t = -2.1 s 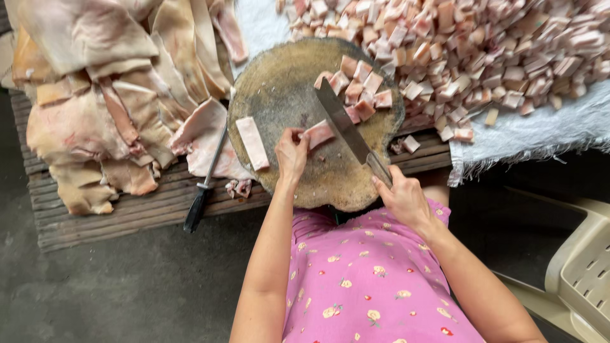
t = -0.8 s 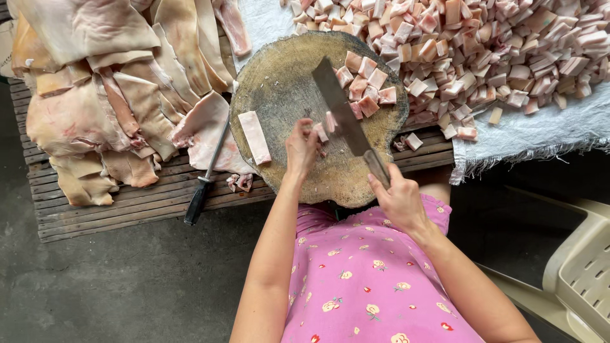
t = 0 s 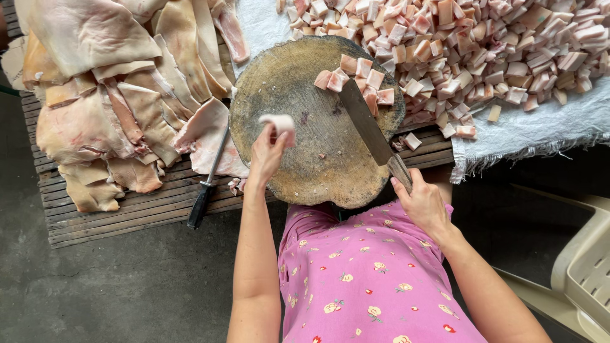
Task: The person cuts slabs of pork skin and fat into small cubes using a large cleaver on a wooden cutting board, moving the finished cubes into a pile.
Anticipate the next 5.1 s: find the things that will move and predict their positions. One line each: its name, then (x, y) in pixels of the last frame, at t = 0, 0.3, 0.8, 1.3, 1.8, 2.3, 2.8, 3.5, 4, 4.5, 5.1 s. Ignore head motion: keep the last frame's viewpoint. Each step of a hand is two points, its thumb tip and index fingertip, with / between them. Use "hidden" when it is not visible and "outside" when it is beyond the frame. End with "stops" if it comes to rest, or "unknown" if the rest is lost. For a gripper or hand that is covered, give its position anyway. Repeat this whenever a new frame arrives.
large cleaver: (369, 126) (368, 132) (342, 130) (334, 105) (335, 88) (353, 117) (413, 104) (441, 25) (435, 75) (353, 116) (354, 112)
white pork fat strip: (279, 125) (327, 130) (322, 133) (324, 130) (321, 133) (313, 132) hidden hidden hidden hidden hidden
pale pink pork skin slab: (212, 139) (212, 139) (212, 139) (212, 139) (212, 139) (212, 139) (212, 139) (212, 139) (212, 139) (212, 139) (192, 139)
bunch of pork fat cubes: (360, 82) (360, 82) (360, 82) (360, 82) (360, 82) (360, 82) (374, 82) hidden hidden hidden hidden
left hand: (285, 135)/(280, 128) (312, 135)/(308, 130) (304, 139)/(302, 137) (312, 135)/(311, 133) (312, 136)/(312, 132) (312, 133)/(305, 125) (365, 122)/(336, 70) (361, 28)/(363, 1) (324, 86)/(324, 77) (199, 162)/(190, 166) (166, 132)/(170, 133)
right hand: (393, 181)/(403, 176) (392, 182)/(401, 175) (362, 177)/(375, 169) (362, 171)/(373, 161) (369, 174)/(377, 161) (382, 181)/(388, 176) (398, 165)/(404, 169) (424, 107)/(431, 103) (433, 147)/(437, 147) (371, 173)/(384, 167) (371, 169)/(381, 165)

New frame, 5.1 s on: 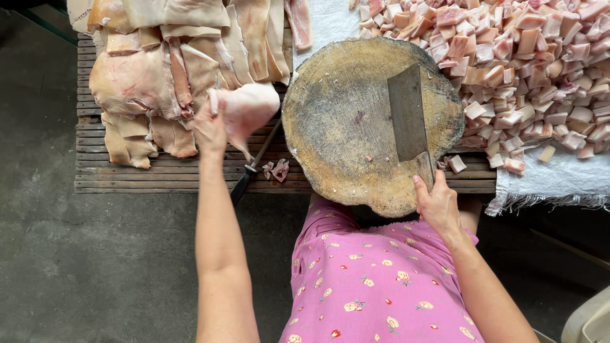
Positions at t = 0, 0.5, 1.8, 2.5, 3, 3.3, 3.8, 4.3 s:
large cleaver: (410, 118) (442, 126) (435, 128) (436, 125) (425, 107) (428, 63) (380, 81) (401, 94)
pale pink pork skin slab: (244, 112) (314, 118) (361, 136) (397, 113) (360, 116) (357, 125) (350, 132) (358, 138)
left hand: (223, 100)/(224, 102) (287, 88)/(309, 66) (329, 165)/(323, 158) (400, 58)/(386, 54) (359, 150)/(362, 119) (340, 130)/(338, 113) (358, 101)/(354, 74) (355, 116)/(360, 108)
right hand: (415, 177)/(424, 176) (441, 186)/(453, 184) (436, 189)/(447, 190) (434, 184)/(448, 183) (432, 174)/(442, 168) (414, 157)/(428, 143) (389, 135)/(401, 132) (415, 151)/(425, 148)

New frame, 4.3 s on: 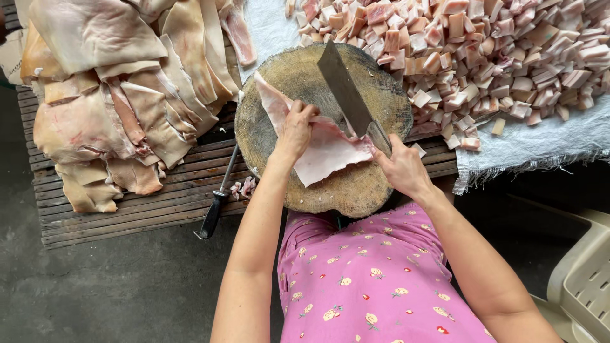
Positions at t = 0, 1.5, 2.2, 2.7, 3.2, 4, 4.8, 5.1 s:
large cleaver: (349, 95) (359, 147) (402, 120) (400, 118) (391, 119) (371, 74) (366, 143) (395, 113)
pale pink pork skin slab: (319, 143) (324, 142) (304, 137) stops
ragged pork skin offcut: hidden (361, 136) (353, 124) (339, 128) (338, 121) (340, 122) (305, 126) (355, 135)
left hand: (313, 122)/(317, 113) (328, 117)/(322, 111) (372, 156)/(362, 143) (343, 128)/(339, 124) (330, 130)/(324, 122) (331, 128)/(325, 129) (310, 117)/(307, 118) (355, 132)/(355, 122)
right hand: (372, 148)/(382, 143) (383, 206)/(389, 198) (406, 179)/(418, 174) (405, 178)/(416, 173) (403, 175)/(414, 167) (391, 156)/(401, 142) (389, 196)/(400, 193) (407, 177)/(416, 171)

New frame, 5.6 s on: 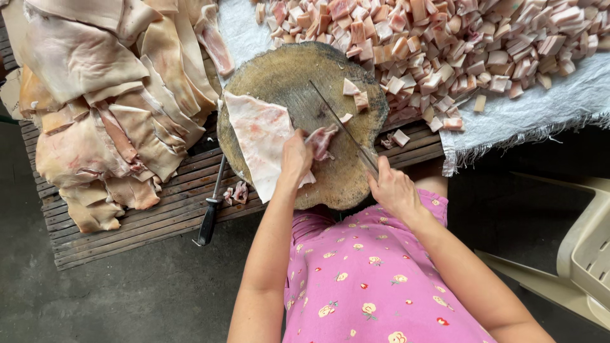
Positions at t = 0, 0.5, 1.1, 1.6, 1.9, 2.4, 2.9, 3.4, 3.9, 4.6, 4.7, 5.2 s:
large cleaver: (343, 126) (362, 104) (339, 124) (349, 130) (336, 92) (334, 129) (337, 102) (328, 118) (350, 96) (381, 92) (398, 71) (527, 20)
ragged pork skin offcut: (321, 141) (332, 128) (328, 131) (320, 125) (331, 131) (330, 134) (327, 149) (330, 130) hidden hidden hidden hidden
handful of pork fat bits: (356, 95) (356, 95) (356, 95) (356, 95) (356, 95) (356, 95) (356, 95) (356, 95) (365, 93) (378, 90) (398, 58) hidden
left hand: (312, 139)/(308, 134) (321, 128)/(322, 117) (317, 124)/(310, 118) (310, 125)/(311, 122) (319, 125)/(318, 118) (320, 130)/(318, 120) (323, 156)/(317, 140) (317, 144)/(304, 125) (328, 140)/(322, 131) (364, 104)/(359, 80) (381, 83)/(377, 59) (336, 36)/(334, 20)
right hand: (368, 170)/(381, 164) (381, 160)/(390, 150) (365, 169)/(379, 163) (378, 184)/(389, 181) (369, 163)/(381, 149) (358, 176)/(371, 169) (360, 155)/(367, 151) (351, 169)/(362, 158) (373, 155)/(375, 150) (388, 153)/(390, 147) (401, 139)/(404, 139) (499, 79)/(515, 76)

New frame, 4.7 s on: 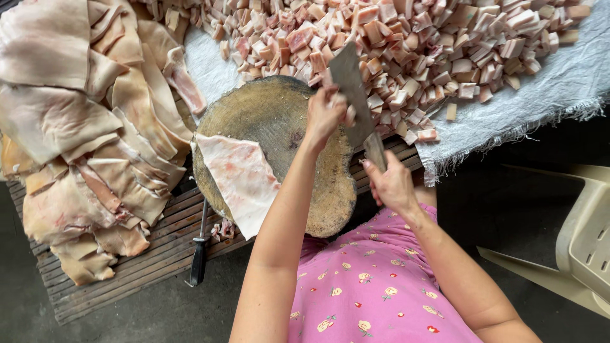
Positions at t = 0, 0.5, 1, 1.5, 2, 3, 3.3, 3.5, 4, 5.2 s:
large cleaver: (355, 97) (466, 39) (339, 118) (341, 128) (338, 130) (284, 132) (288, 168) (324, 146) (340, 130) (311, 133)
pale pink pork skin slab: (240, 179) (240, 179) (240, 179) (252, 183) (265, 182) (255, 198) (241, 204) stops
triangular pork skin offcut: hidden hidden hidden hidden hidden (240, 170) (240, 170) (240, 170) (278, 160) (255, 169)
left hand: (344, 108)/(338, 84) (289, 74)/(285, 58) (223, 186)/(214, 181) (240, 166)/(241, 163) (257, 169)/(250, 166) (280, 153)/(283, 134) (260, 145)/(258, 135) (281, 130)/(274, 115) (296, 129)/(293, 127) (288, 134)/(287, 128)
right hand: (368, 162)/(373, 161) (450, 96)/(466, 90) (364, 176)/(377, 167) (362, 182)/(375, 173) (359, 186)/(371, 179) (314, 178)/(325, 168) (332, 205)/(336, 188) (350, 203)/(358, 191) (362, 186)/(373, 179) (345, 180)/(357, 173)

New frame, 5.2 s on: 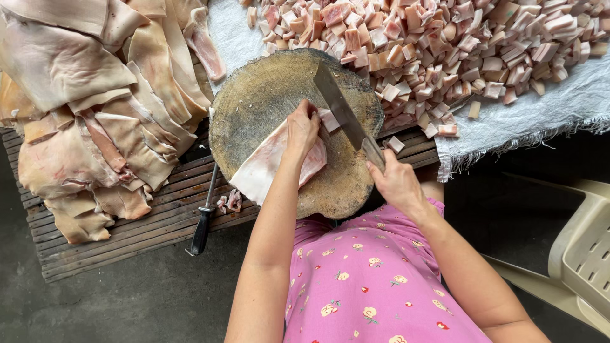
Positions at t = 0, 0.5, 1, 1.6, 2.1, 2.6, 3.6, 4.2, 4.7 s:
large cleaver: (342, 111) (329, 111) (381, 104) (386, 110) (384, 107) (354, 122) (381, 77) (318, 124) (332, 85)
pale pink pork skin slab: (274, 164) (274, 164) (274, 164) (274, 164) (274, 164) (288, 164) (287, 159) (291, 158) (287, 165)
few small pork fat pieces: hidden hidden (333, 105) (347, 122) hidden hidden hidden hidden hidden
left hand: (315, 111)/(314, 105) (324, 121)/(324, 111) (320, 94)/(315, 91) (351, 128)/(351, 121) (268, 49)/(271, 23) (257, 177)/(246, 176) (269, 159)/(253, 145) (301, 132)/(296, 118) (290, 147)/(293, 138)
right hand: (371, 162)/(382, 157) (357, 163)/(369, 156) (392, 169)/(401, 164) (392, 170)/(400, 169) (392, 168)/(402, 168) (371, 181)/(381, 175) (358, 178)/(374, 156) (342, 170)/(355, 162) (365, 161)/(374, 150)

